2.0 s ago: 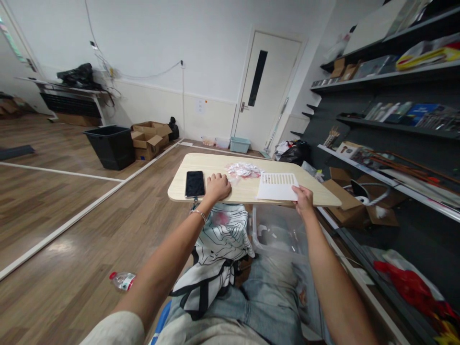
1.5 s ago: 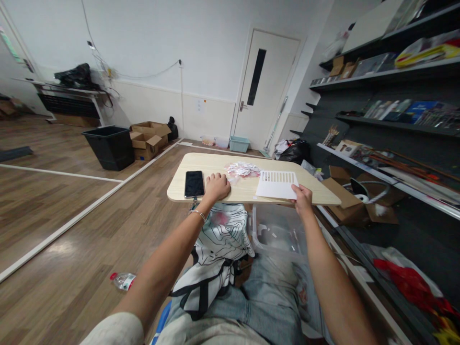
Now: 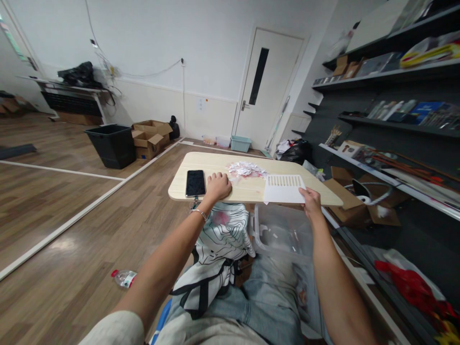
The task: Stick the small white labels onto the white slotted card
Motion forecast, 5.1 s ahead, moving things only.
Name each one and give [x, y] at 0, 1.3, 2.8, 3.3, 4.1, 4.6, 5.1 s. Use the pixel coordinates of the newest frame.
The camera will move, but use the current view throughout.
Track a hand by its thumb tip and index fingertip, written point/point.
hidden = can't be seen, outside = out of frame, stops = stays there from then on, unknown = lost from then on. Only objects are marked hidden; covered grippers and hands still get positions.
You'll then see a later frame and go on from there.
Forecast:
white slotted card: [285, 189] [280, 185] [265, 183] [263, 187] stops
right hand: [296, 188]/[297, 190] [292, 186]/[292, 190] [277, 186]/[276, 189] stops

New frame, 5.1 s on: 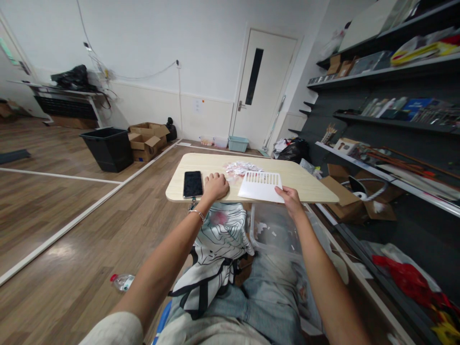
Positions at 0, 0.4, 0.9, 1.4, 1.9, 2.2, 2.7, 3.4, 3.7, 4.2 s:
white slotted card: [261, 187] [257, 192] [267, 181] [264, 181] [260, 182] [263, 181] [273, 178] [262, 182] stops
right hand: [273, 188]/[272, 190] [268, 193]/[267, 195] [280, 184]/[278, 185] [275, 186]/[272, 185] [271, 188]/[269, 190] [275, 185]/[271, 186] [287, 182]/[282, 183] [270, 189]/[271, 189] stops

